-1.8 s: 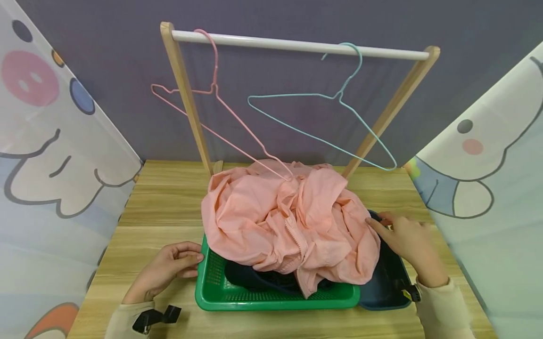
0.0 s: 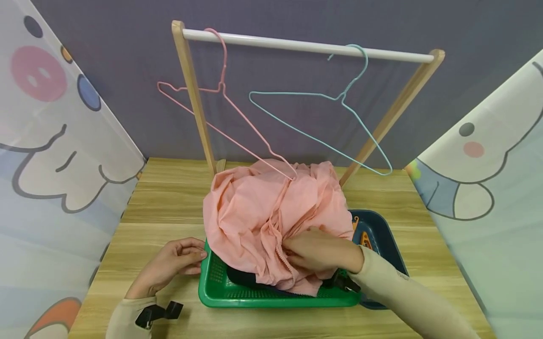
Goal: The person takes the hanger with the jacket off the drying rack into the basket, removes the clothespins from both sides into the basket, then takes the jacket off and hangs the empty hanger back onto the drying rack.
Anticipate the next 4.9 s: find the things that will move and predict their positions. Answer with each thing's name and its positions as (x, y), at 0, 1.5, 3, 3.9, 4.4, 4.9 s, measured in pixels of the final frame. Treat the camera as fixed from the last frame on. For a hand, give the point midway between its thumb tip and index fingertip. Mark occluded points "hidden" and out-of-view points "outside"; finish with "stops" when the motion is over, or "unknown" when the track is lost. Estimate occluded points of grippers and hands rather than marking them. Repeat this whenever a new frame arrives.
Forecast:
right hand: (287, 263) (322, 204) (282, 275) (289, 184) (305, 203) (292, 276)

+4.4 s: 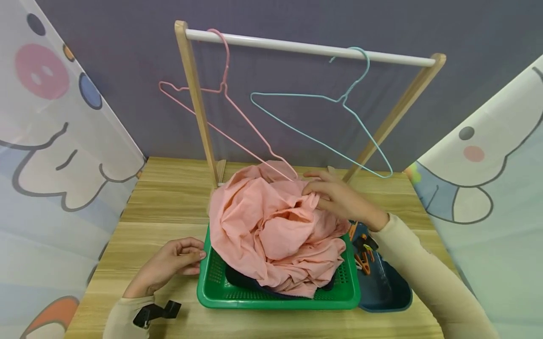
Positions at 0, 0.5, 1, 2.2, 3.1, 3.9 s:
pink jacket: (277, 229) (274, 234) (271, 232) (273, 235) (275, 233) (275, 243)
right hand: (305, 204) (292, 277) (276, 281) (276, 174) (300, 208) (305, 295)

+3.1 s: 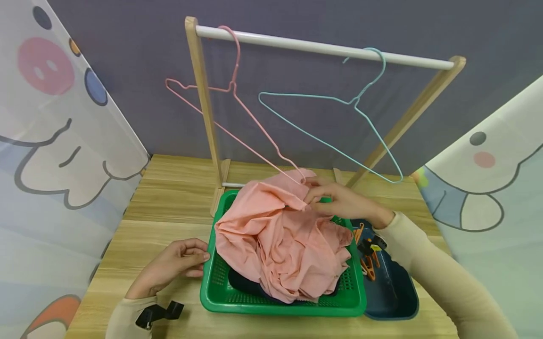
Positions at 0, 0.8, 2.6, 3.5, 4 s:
pink jacket: (282, 237) (281, 247) hidden (273, 248) (273, 247)
right hand: (308, 212) (311, 302) unknown

